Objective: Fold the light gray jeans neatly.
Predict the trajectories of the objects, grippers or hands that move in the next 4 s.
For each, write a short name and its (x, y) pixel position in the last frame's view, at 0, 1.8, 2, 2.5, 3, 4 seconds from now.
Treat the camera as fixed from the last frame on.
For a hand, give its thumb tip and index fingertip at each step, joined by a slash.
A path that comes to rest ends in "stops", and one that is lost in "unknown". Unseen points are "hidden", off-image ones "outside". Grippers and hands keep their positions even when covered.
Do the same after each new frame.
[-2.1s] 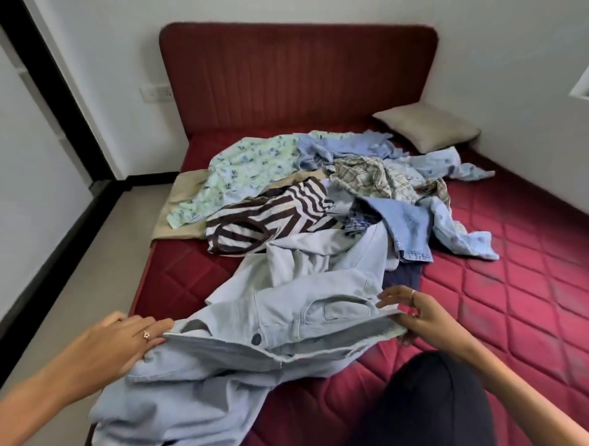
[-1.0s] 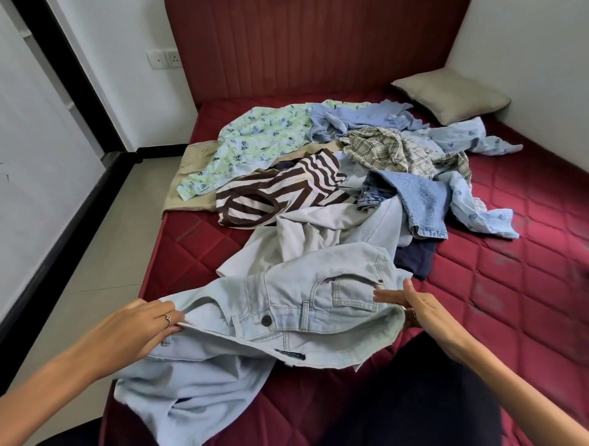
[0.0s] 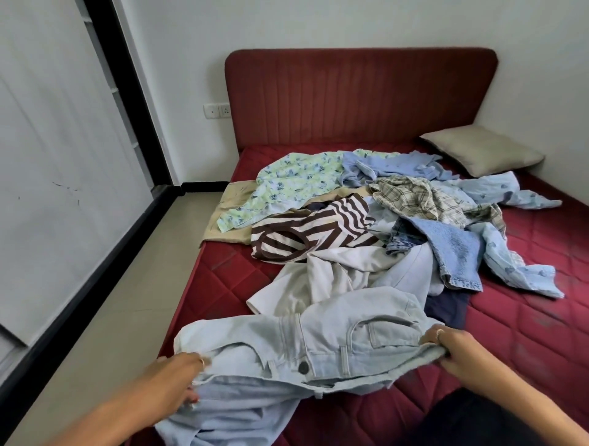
light gray jeans: (294, 359) outside outside outside outside hidden
left hand: (203, 400)/(222, 364) outside outside unknown
right hand: (434, 360)/(413, 348) outside outside outside unknown

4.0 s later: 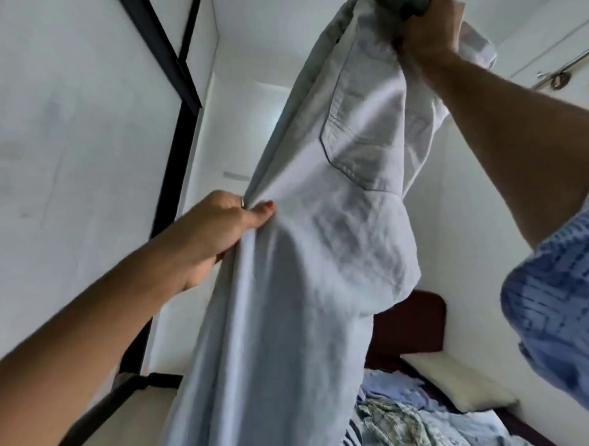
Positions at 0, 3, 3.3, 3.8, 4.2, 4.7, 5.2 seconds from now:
light gray jeans: hidden hidden outside (267, 440) (285, 392) outside outside

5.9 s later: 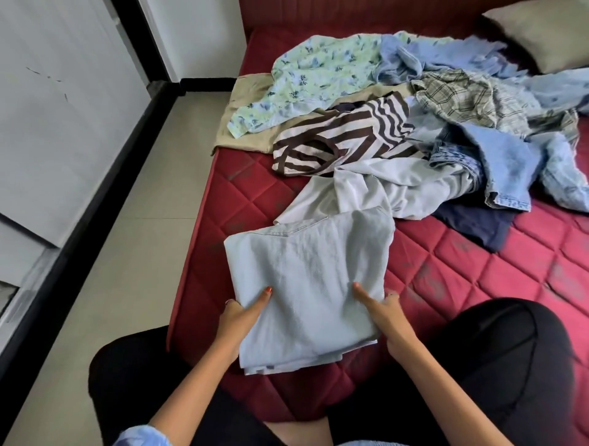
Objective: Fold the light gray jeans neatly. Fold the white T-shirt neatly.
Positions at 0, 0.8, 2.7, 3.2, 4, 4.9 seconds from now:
light gray jeans: (308, 290) (357, 290) outside outside stops
white T-shirt: (377, 189) (377, 189) (377, 189) (377, 189) (367, 190) (479, 110)
left hand: (273, 287)/(251, 304) (280, 279)/(271, 279) (530, 289)/(521, 277) (337, 210)/(331, 199) (334, 245)/(316, 211) outside
right hand: (347, 285)/(368, 295) (363, 291)/(355, 292) outside (437, 228)/(439, 242) (433, 131)/(424, 139) outside

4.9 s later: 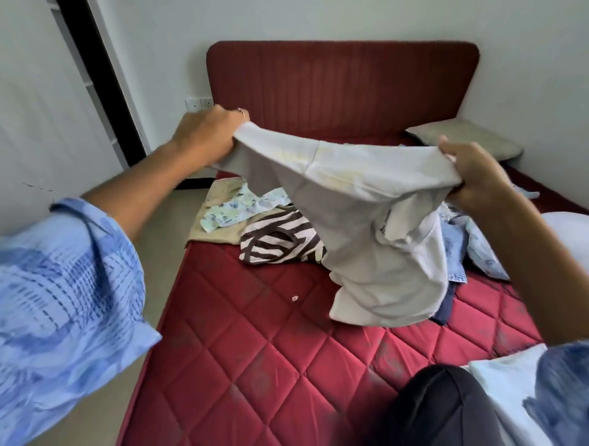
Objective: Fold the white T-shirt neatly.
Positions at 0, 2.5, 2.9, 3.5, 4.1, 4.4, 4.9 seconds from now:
white T-shirt: (373, 216) hidden hidden hidden (275, 328) (276, 362) (280, 393)

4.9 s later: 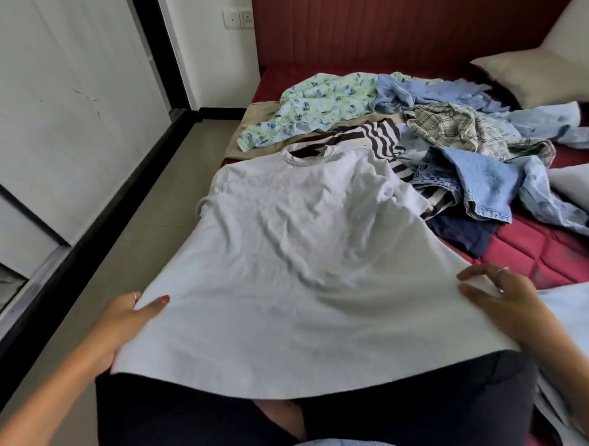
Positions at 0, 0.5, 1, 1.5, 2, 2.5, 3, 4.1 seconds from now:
white T-shirt: (313, 276) (311, 289) (298, 284) (256, 273) (258, 299) (245, 257) (317, 258) (334, 270)
left hand: (169, 299)/(164, 307) (166, 320)/(162, 320) (175, 318)/(178, 308) (176, 310)/(180, 300) (175, 309)/(179, 295) (190, 311)/(192, 292) (303, 360)/(311, 332) (325, 389)/(325, 350)
right hand: (459, 291)/(455, 278) (518, 358)/(506, 334) (256, 253)/(264, 247) (191, 237)/(193, 233) (204, 231)/(201, 223) (189, 185)/(184, 188) (323, 194)/(316, 190) (355, 210)/(352, 212)

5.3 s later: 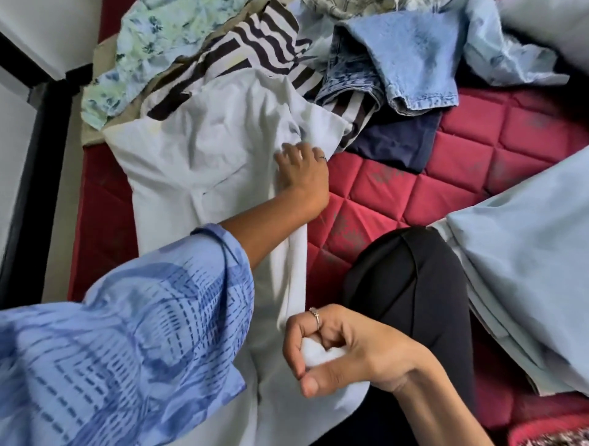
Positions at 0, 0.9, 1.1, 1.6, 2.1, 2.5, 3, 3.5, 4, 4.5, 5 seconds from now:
white T-shirt: (239, 221) (239, 235) (230, 256) (201, 255) (219, 258) (192, 265) (202, 291) (179, 320) (136, 436) (177, 292) (188, 276)
left hand: (313, 179)/(308, 145) (205, 91)/(217, 98) (166, 185)/(182, 181) unknown
right hand: (295, 384)/(296, 365) (296, 385)/(292, 359) (277, 393)/(255, 370) (237, 408)/(228, 405) (155, 371)/(184, 343) (192, 346)/(203, 310) (254, 346)/(272, 303) (242, 382)/(265, 307) outside (239, 227)/(237, 255) (254, 306)/(274, 274)

